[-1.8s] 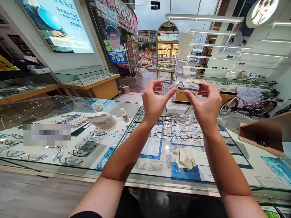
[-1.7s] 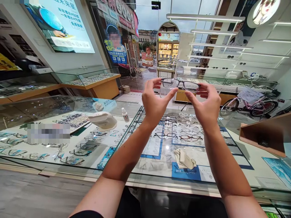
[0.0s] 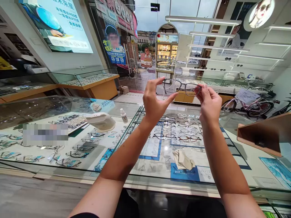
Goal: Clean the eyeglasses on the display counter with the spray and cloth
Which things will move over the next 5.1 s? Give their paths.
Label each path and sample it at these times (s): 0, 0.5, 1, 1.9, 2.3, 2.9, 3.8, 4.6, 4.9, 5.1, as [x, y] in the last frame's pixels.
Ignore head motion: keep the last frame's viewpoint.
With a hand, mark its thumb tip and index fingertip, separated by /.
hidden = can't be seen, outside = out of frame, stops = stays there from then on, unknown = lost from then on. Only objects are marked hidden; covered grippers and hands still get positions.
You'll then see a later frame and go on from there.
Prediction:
dark-framed eyeglasses: [182, 87] [181, 88] [181, 94] [183, 88] [180, 92] [155, 108] [146, 114] [148, 114] [150, 113] [164, 104]
left hand: [177, 93]/[165, 78] [177, 93]/[166, 78] [179, 104]/[178, 87] [180, 93]/[175, 96] [185, 96]/[181, 99] [152, 109]/[151, 109] [143, 121]/[145, 119] [146, 118]/[146, 116] [147, 114]/[147, 113] [160, 106]/[159, 106]
right hand: [204, 84]/[196, 85] [202, 86]/[194, 85] [185, 99]/[185, 101] [187, 94]/[187, 95] [180, 98]/[178, 96] [183, 102]/[188, 105] [180, 104]/[184, 107] [180, 105]/[185, 108] [182, 105]/[187, 107] [183, 107]/[188, 111]

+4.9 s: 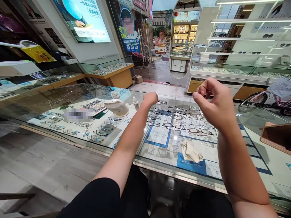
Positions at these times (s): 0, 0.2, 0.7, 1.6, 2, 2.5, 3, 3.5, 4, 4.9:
dark-framed eyeglasses: [160, 102] [175, 93] [184, 102] [187, 108] [182, 105] [176, 100] [181, 105] [184, 107] [188, 111] [191, 109]
left hand: [157, 103]/[158, 101] [170, 95]/[169, 95] [184, 105]/[181, 105] [187, 113]/[185, 114] [182, 108]/[182, 108] [177, 104]/[176, 103] [182, 108]/[181, 109] [185, 111]/[184, 111] [187, 113]/[188, 114] [140, 104]/[131, 98]
right hand: [195, 94]/[201, 97] [197, 97]/[202, 101] [195, 107]/[194, 110] [187, 112]/[188, 115] [192, 111]/[193, 114] [191, 111]/[190, 116] [188, 114]/[191, 102] [184, 116]/[185, 106] [183, 115]/[182, 111] [188, 114]/[185, 112]

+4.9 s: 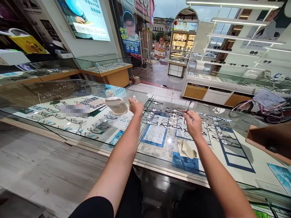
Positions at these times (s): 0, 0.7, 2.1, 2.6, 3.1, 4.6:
dark-framed eyeglasses: [188, 110] [189, 107] [190, 108] [191, 108] [192, 108] [194, 108]
small spray bottle: [135, 101] [169, 104] [177, 112] [171, 107] [136, 98] [136, 104]
left hand: [140, 103]/[131, 98] [173, 105]/[171, 102] [180, 107]/[178, 115] [175, 102]/[172, 109] [139, 99]/[137, 98] [159, 98]/[155, 92]
right hand: [185, 114]/[182, 112] [189, 112]/[185, 110] [188, 111]/[182, 111] [191, 110]/[184, 109] [192, 110]/[186, 108] [196, 109]/[190, 107]

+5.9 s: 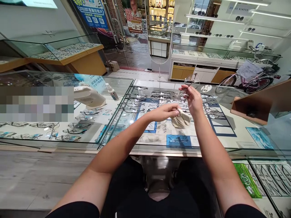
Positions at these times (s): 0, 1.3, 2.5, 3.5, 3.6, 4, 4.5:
dark-framed eyeglasses: [187, 87] [182, 88] [183, 87] [169, 97] stops
beige cleaning cloth: [181, 119] [167, 105] [170, 99] [166, 88] [167, 89] [167, 91] [168, 92]
left hand: [182, 113]/[179, 115] [172, 100]/[171, 101] [169, 93]/[164, 96] [170, 92]/[162, 90] [170, 93]/[163, 88] [171, 94]/[169, 95] [171, 95]/[169, 94]
right hand: [188, 87]/[182, 86] [185, 90]/[178, 91] [186, 91]/[179, 92] [169, 100]/[164, 102] [169, 100]/[163, 103] [170, 101]/[165, 106] [170, 100]/[165, 105]

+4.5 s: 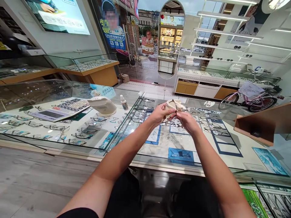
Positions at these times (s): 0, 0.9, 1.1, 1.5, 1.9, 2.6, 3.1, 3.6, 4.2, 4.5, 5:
dark-framed eyeglasses: [176, 111] [174, 114] [176, 112] [176, 113] [181, 110] [180, 117] [181, 114] [177, 105] [177, 109] stops
beige cleaning cloth: [175, 107] [173, 110] [174, 108] [173, 110] [172, 108] [171, 129] [174, 126] [172, 116] [173, 120] stops
left hand: [178, 110]/[176, 108] [173, 103]/[174, 111] [177, 110]/[175, 109] [172, 103]/[173, 111] [168, 100]/[172, 103] [174, 121]/[165, 125] [177, 126]/[174, 127] [177, 113]/[177, 113] [181, 116]/[180, 114] [180, 112]/[179, 114] [181, 116]/[178, 115]
right hand: [176, 114]/[171, 118] [174, 115]/[169, 119] [176, 114]/[172, 118] [175, 114]/[171, 118] [184, 111]/[177, 114] [187, 126]/[185, 127] [183, 120]/[183, 119] [180, 106]/[178, 108] unknown

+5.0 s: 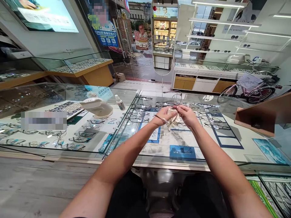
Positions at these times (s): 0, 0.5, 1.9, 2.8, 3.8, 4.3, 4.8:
dark-framed eyeglasses: [175, 105] [182, 102] [178, 99] stops
left hand: [180, 113]/[177, 112] [176, 109]/[173, 114] [172, 108]/[174, 110] [176, 107]/[176, 114] [178, 108]/[176, 109] [176, 111]/[176, 110] [176, 110]/[176, 110]
right hand: [177, 107]/[175, 108] [184, 102]/[181, 103] [184, 105]/[184, 107] [177, 103]/[176, 102] [176, 104]/[173, 104] stops

